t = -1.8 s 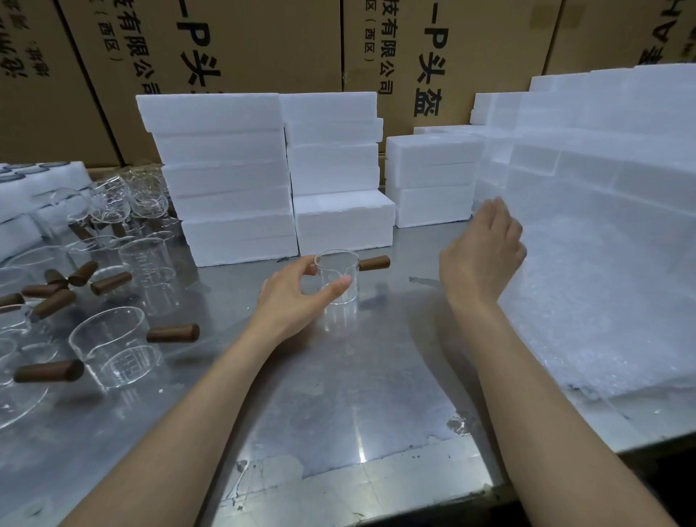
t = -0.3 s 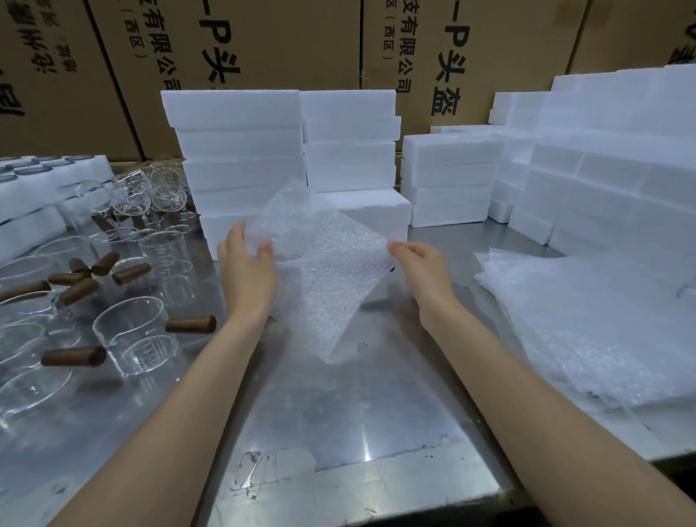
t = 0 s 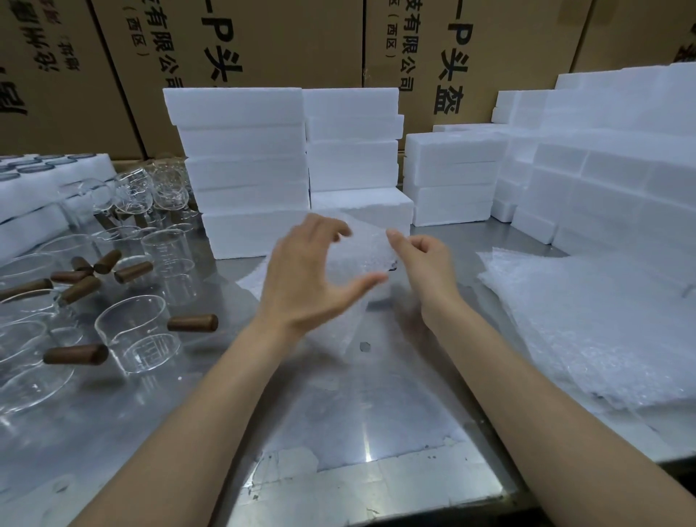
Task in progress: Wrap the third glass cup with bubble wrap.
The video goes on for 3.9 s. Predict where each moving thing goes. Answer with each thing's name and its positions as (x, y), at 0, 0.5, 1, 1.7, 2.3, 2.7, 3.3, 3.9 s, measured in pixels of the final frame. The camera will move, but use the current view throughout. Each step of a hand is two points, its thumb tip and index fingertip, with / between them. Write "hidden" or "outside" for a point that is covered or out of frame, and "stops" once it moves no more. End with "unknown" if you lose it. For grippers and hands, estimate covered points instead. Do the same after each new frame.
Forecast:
glass cup with wooden handle: hidden hidden (343, 281) (409, 260) (409, 245) (378, 244) (348, 269) hidden
bubble wrap sheet: (343, 272) (351, 267) (340, 262) (343, 262) (353, 278) (360, 287) (347, 281) (333, 260)
left hand: (384, 270)/(348, 235) (393, 274)/(360, 251) (319, 230)/(322, 230) (322, 236)/(322, 242) (350, 279)/(350, 289) (369, 283)/(356, 287) (330, 227)/(330, 233) (382, 232)/(386, 218)
right hand: (390, 227)/(396, 248) (381, 219)/(414, 255) (417, 221)/(393, 257) (445, 213)/(438, 230) (437, 205)/(441, 228) (410, 197)/(409, 222) (371, 216)/(383, 235) (352, 252)/(341, 264)

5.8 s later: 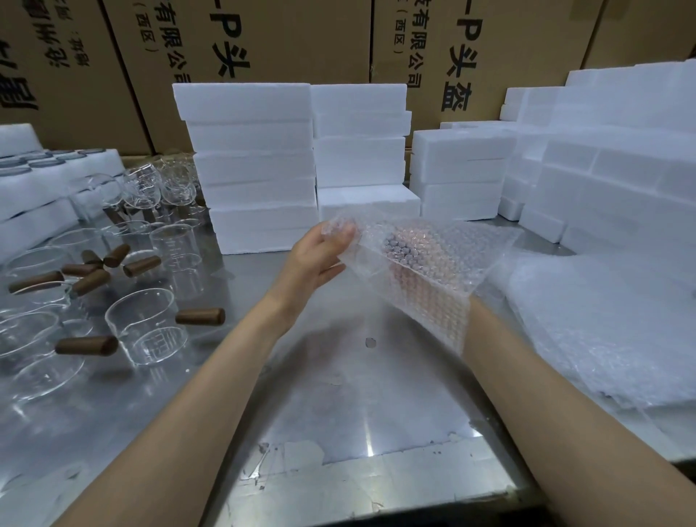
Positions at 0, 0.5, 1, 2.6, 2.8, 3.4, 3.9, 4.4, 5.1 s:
glass cup with wooden handle: hidden (373, 261) (367, 272) (357, 287) (362, 289) (360, 283) (358, 288) (362, 290) (357, 287)
bubble wrap sheet: (426, 266) (431, 267) (424, 273) (384, 263) (386, 260) (362, 248) (359, 270) (360, 282) (356, 282)
left hand: (358, 231)/(363, 224) (375, 284)/(358, 224) (387, 297)/(369, 242) (373, 299)/(370, 264) (388, 299)/(363, 247) (354, 249)/(362, 250) (358, 267)/(372, 253) (368, 261)/(363, 257) (371, 274)/(357, 272)

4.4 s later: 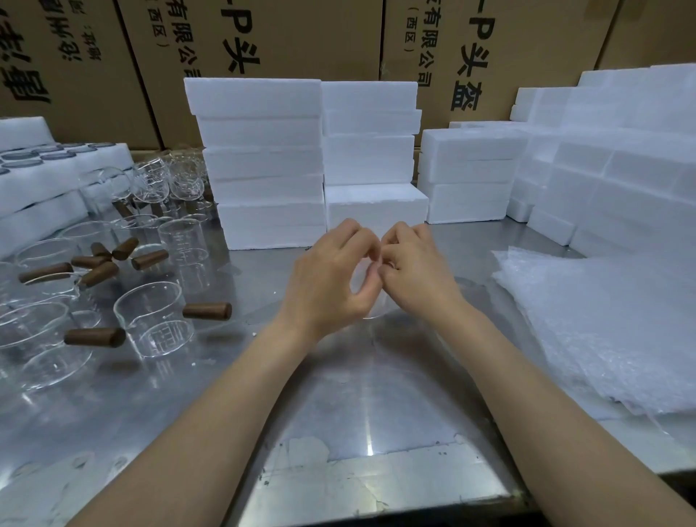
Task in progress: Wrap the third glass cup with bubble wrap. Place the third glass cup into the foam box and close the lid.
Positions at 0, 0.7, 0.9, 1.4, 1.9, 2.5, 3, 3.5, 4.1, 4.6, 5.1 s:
bubble wrap sheet: (367, 280) (363, 281) (367, 287) (365, 280) (364, 286) (378, 293) stops
white foam box base: (377, 225) (377, 225) (377, 225) (377, 225) (377, 225) (377, 225) (377, 225) (377, 225) (377, 225) (391, 260) (391, 277)
white foam box lid: (376, 201) (376, 201) (376, 201) (376, 201) (376, 201) (376, 201) (376, 201) (376, 201) (376, 201) (390, 225) (393, 235)
left hand: (376, 259)/(371, 256) (379, 272)/(365, 270) (392, 284)/(387, 273) (383, 270)/(359, 276) (380, 277)/(363, 278) (332, 241)/(361, 256) (342, 256)/(329, 236) (350, 254)/(329, 236) (352, 253)/(335, 235) (345, 266)/(329, 258) (337, 293)/(323, 280)
right hand: (382, 259)/(375, 274) (392, 250)/(357, 247) (388, 255)/(352, 246) (399, 245)/(368, 250) (387, 255)/(367, 267) (403, 233)/(390, 245) (441, 230)/(434, 227) (428, 226)/(434, 213) (438, 229)/(440, 216) (459, 220)/(449, 241) (451, 224)/(447, 248)

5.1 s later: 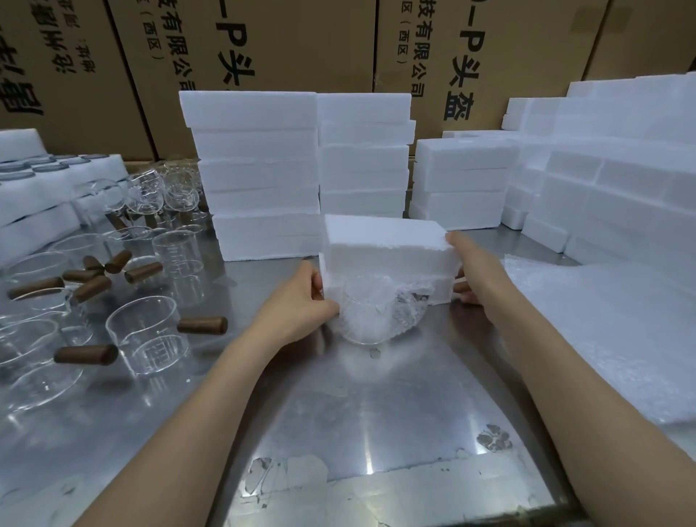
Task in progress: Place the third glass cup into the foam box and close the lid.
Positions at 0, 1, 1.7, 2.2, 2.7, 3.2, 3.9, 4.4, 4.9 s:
glass cup with wooden handle: (368, 311) (370, 257) (365, 244) (373, 261) (367, 256) (354, 259) hidden hidden hidden
bubble wrap sheet: (377, 310) (382, 251) (374, 241) (382, 258) (376, 256) (364, 258) hidden hidden hidden
white foam box lid: (389, 246) (439, 205) (442, 201) (434, 203) (420, 209) (406, 214) (389, 227) (380, 243) (384, 250)
left hand: (334, 305)/(320, 292) (408, 274)/(387, 223) (379, 256)/(382, 218) (398, 267)/(388, 235) (396, 262)/(380, 218) (376, 269)/(355, 247) (361, 273)/(343, 234) (326, 229)/(346, 238) (329, 234)/(343, 243)
right hand: (447, 234)/(443, 257) (479, 241)/(461, 247) (478, 242)/(461, 247) (474, 240)/(459, 246) (466, 238)/(453, 245) (464, 235)/(446, 245) (461, 224)/(450, 225) (449, 233)/(436, 241) (444, 230)/(419, 231)

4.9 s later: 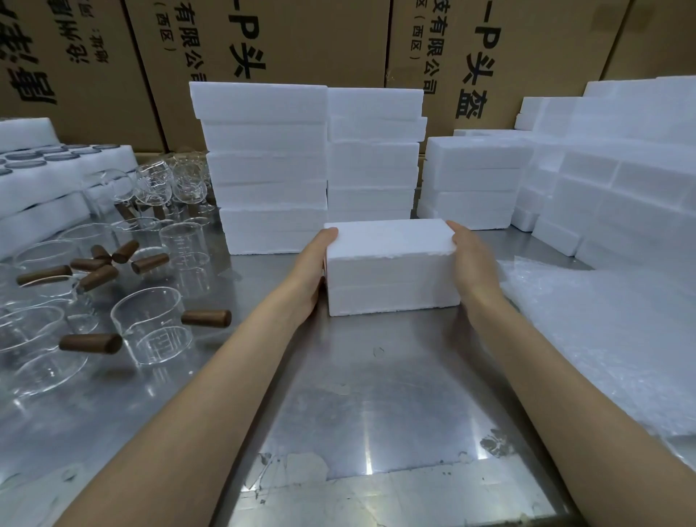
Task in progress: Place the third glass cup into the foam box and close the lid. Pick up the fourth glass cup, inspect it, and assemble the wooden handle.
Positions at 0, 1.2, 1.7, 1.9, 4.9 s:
white foam box base: (393, 294) (399, 287) (435, 223) (491, 165) (490, 128)
white foam box lid: (391, 248) (396, 245) (436, 192) (497, 133) (496, 96)
left hand: (336, 230)/(349, 240) (368, 236)/(368, 249) (406, 186)/(381, 206) (382, 219)/(369, 224) unknown
right hand: (453, 229)/(427, 230) (453, 237)/(437, 249) (452, 191)/(450, 213) (510, 123)/(505, 154) (245, 299)/(254, 282)

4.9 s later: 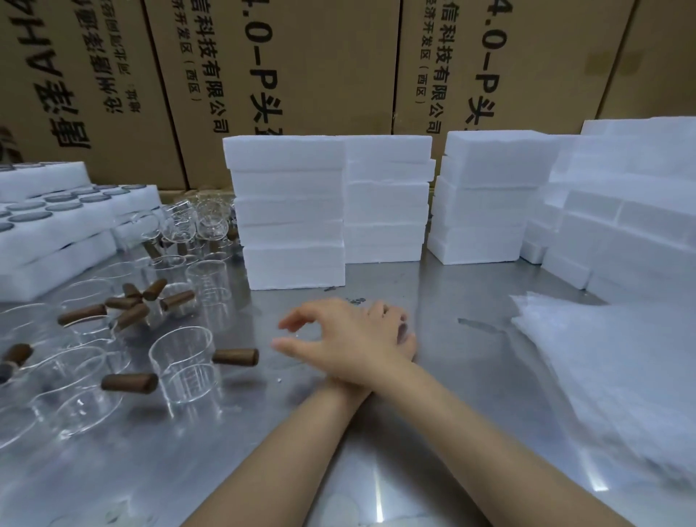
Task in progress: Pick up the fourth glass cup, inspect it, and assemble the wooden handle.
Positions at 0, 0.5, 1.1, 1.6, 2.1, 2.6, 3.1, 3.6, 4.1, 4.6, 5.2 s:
glass cup with wooden handle: (186, 364) (202, 352) (384, 273) (376, 282) (382, 289) (369, 300) (386, 286) (378, 293) (388, 299) (383, 302) (374, 290)
right hand: (274, 339)/(281, 321) (250, 341)/(255, 341) (424, 289)/(422, 285) (411, 293)/(410, 289) (405, 292)/(406, 312) (392, 297)/(387, 312) (410, 286)/(403, 305) (402, 294)/(400, 314) (419, 276)/(421, 288) (410, 290)/(423, 311) (405, 286)/(404, 306)

